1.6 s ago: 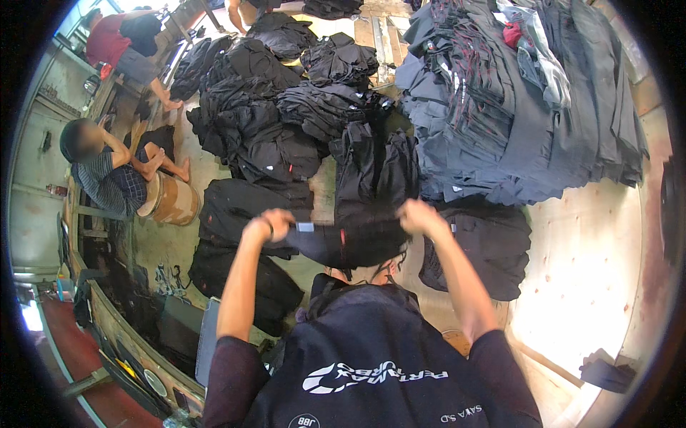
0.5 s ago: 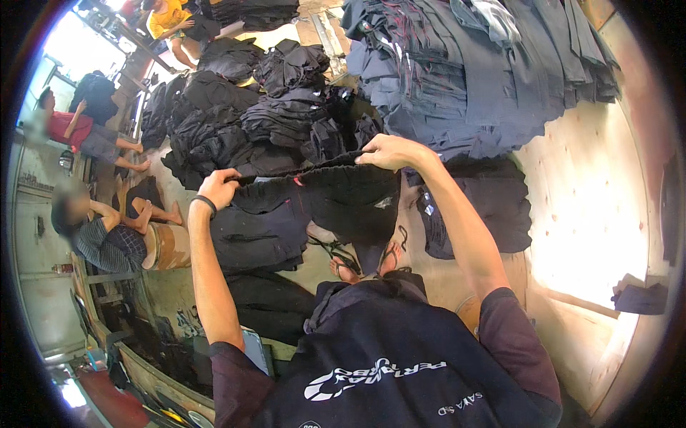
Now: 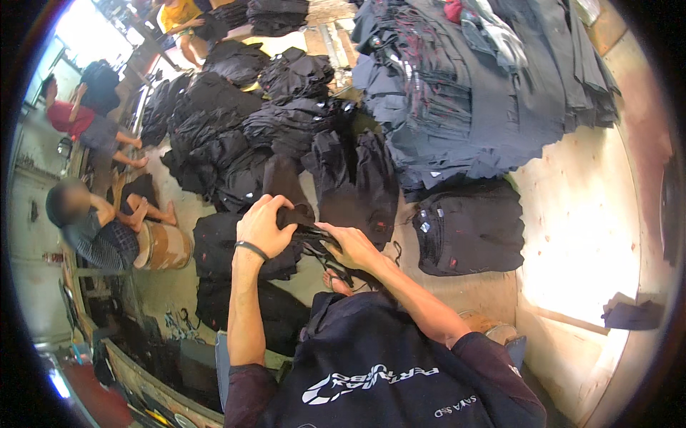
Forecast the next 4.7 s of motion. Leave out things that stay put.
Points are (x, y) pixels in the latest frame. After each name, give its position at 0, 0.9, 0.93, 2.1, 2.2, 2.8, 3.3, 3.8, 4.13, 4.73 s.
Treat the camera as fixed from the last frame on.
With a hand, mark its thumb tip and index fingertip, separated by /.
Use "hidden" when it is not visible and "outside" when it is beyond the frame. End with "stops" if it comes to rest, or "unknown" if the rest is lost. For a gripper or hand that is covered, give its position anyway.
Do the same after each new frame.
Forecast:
black trousers: (300, 227) (517, 222) (514, 216) hidden hidden hidden hidden (472, 225) stops
black trousers: hidden hidden hidden (336, 378) (336, 375) (325, 379) (337, 321) (355, 293) (340, 288) (280, 188)
left hand: (295, 228)/(289, 205) (335, 313)/(334, 317) (336, 313)/(335, 318) (324, 401)/(319, 416) (325, 404)/(322, 416) (318, 376)/(321, 380) (365, 306)/(357, 306) (332, 317)/(312, 312) (318, 323)/(303, 316) (204, 191)/(215, 179)
right hand: (326, 245)/(316, 221) (513, 207)/(529, 188) (498, 210)/(519, 190) (332, 258)/(331, 250) (317, 264)/(314, 257) (375, 256)/(377, 247) (341, 310)/(347, 294) (382, 289)/(380, 284) (377, 280)/(372, 272) (324, 129)/(322, 122)

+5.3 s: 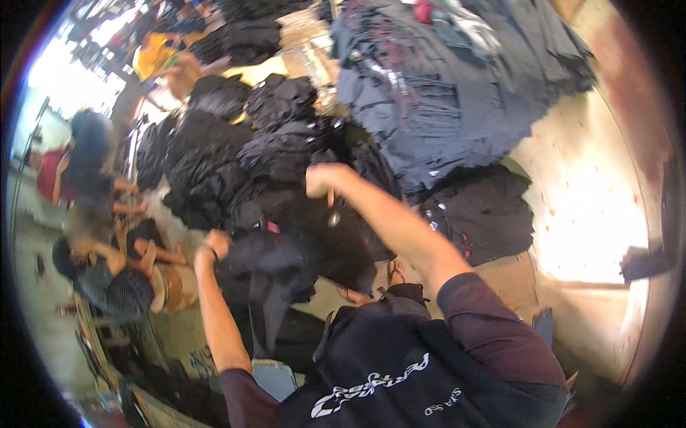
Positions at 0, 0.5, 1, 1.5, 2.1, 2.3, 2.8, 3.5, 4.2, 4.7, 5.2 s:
black trousers: (287, 244) (320, 280) (307, 220) (324, 229) (360, 231) (367, 201) (353, 202) stops
left hand: (226, 241)/(224, 239) (283, 283)/(282, 280) (235, 215)/(237, 207) (267, 275)/(267, 267) (300, 224)/(295, 218) (301, 205)/(297, 192) (363, 294)/(345, 282) (371, 312)/(367, 315) (379, 385)/(380, 394) (372, 412)/(364, 425) (360, 396)/(358, 400)
right hand: (317, 191)/(320, 193) (347, 242)/(345, 236) (347, 177)/(347, 178) (384, 252)/(378, 243) (410, 196)/(404, 187) (425, 169)/(416, 152) (423, 277)/(427, 256) (416, 236)/(416, 231) (395, 255)/(394, 250) (347, 283)/(343, 276) (364, 287)/(362, 279)

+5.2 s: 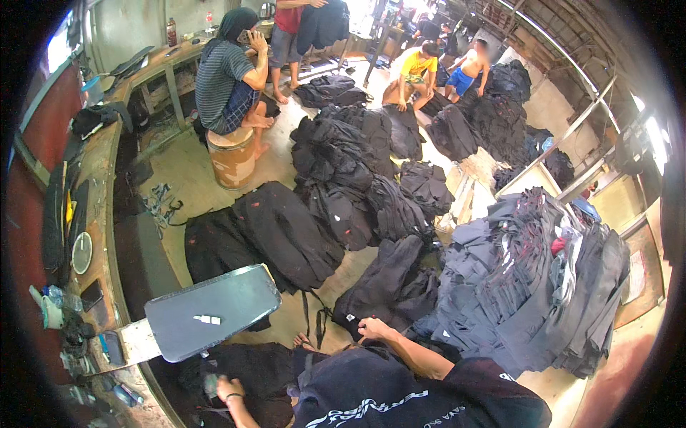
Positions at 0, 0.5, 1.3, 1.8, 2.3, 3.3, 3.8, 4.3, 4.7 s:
black trousers: (247, 377) (321, 332) (387, 318) (388, 330) (409, 235) (440, 231) (365, 290) (443, 255) (387, 293)
left hand: (235, 381)/(227, 380) (360, 348)/(352, 338) (366, 320)/(370, 315) (378, 307)/(375, 302) (401, 166)/(409, 163) (443, 154)/(455, 154) (388, 226)/(386, 229) (452, 194)/(463, 195) (357, 310)/(363, 287)
right hand: (359, 331)/(360, 327) (339, 329)/(341, 313) (440, 321)/(439, 317) (444, 325)/(445, 326) (502, 222)/(499, 221) (534, 249)/(530, 233) (456, 299)/(448, 296) (522, 275)/(525, 262) (394, 358)/(407, 350)

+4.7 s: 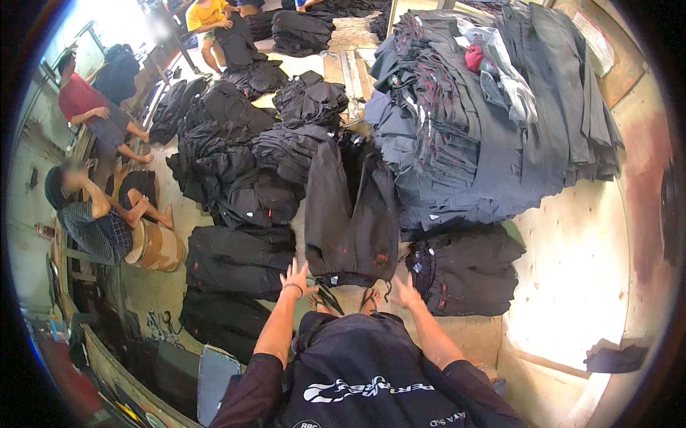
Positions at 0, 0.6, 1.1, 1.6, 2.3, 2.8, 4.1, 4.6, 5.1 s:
black trousers: hidden hidden (304, 405) (304, 405) (306, 396) (320, 331) (241, 107) (306, 271) (320, 253)
left hand: (316, 290)/(306, 264) (319, 314)/(313, 317) (331, 355)/(331, 356) (310, 415)/(302, 424) (299, 406)/(297, 413) (324, 343)/(320, 342) (174, 162)/(180, 135) (244, 259)/(245, 256) (263, 285)/(264, 278)
right hand: (388, 299)/(397, 279) (396, 289)/(398, 285) (390, 271)/(390, 267) (351, 289)/(351, 284) (354, 304)/(356, 295) (312, 335)/(304, 321) (317, 77)/(313, 70) (332, 231)/(331, 231) (353, 277)/(346, 268)

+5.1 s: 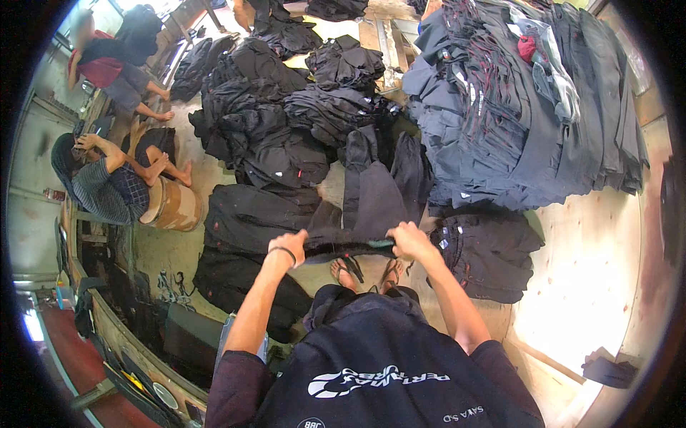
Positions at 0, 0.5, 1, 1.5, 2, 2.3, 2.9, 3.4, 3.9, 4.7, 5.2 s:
black trousers: (354, 219) (343, 161) (325, 251) (380, 157) (372, 195) stops
small white clip-like tool: (242, 376) (242, 376) (242, 376) (242, 376) (242, 376) (242, 376) (242, 376) (242, 376) (242, 376) (239, 392) (234, 417)
stack of black trousers: (309, 378) (309, 378) (309, 378) (309, 378) (309, 378) (309, 378) (309, 378) (309, 378) (309, 389) (316, 395) (320, 402)
left hand: (299, 250)/(300, 241) (265, 119)/(270, 110) (282, 225)/(282, 228) (328, 174)/(338, 160) (348, 280)/(336, 276) (347, 325)/(343, 327) (331, 392)/(323, 402) (320, 388)/(309, 395) (319, 402)/(311, 412) (334, 382)/(335, 385) (326, 389)/(325, 391)
right hand: (396, 246)/(388, 236) (405, 95)/(404, 96) (385, 226)/(381, 224) (458, 177)/(453, 157) (417, 291)/(417, 288) (437, 288)/(438, 284) (417, 248)/(415, 242) (448, 253)/(447, 249) (391, 301)/(385, 296) (241, 390)/(234, 387) (238, 411)/(223, 412)

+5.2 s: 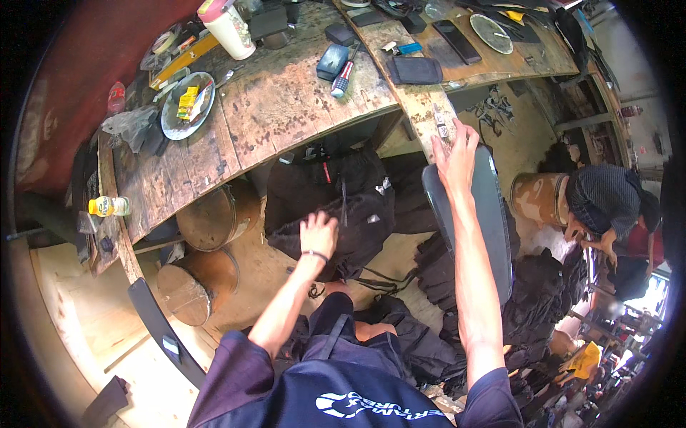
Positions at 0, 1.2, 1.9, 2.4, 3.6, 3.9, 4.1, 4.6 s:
stack of black trousers: (338, 230) (320, 223) (352, 294) (490, 266) (448, 369) (513, 333) (527, 292) (515, 286)
left hand: (335, 230)/(332, 223) (305, 254)/(296, 232) (362, 372)/(369, 344) (479, 354)/(491, 336) (438, 366)/(448, 348) (501, 274)/(499, 269) (512, 213)/(511, 216) (507, 228)/(517, 186)
right hand: (438, 138)/(458, 120) (379, 279)/(376, 277) (420, 358)/(408, 349) (470, 386)/(465, 371) (418, 363)/(430, 360) (489, 332)/(494, 330) (518, 274)/(513, 281) (498, 240)/(506, 237)

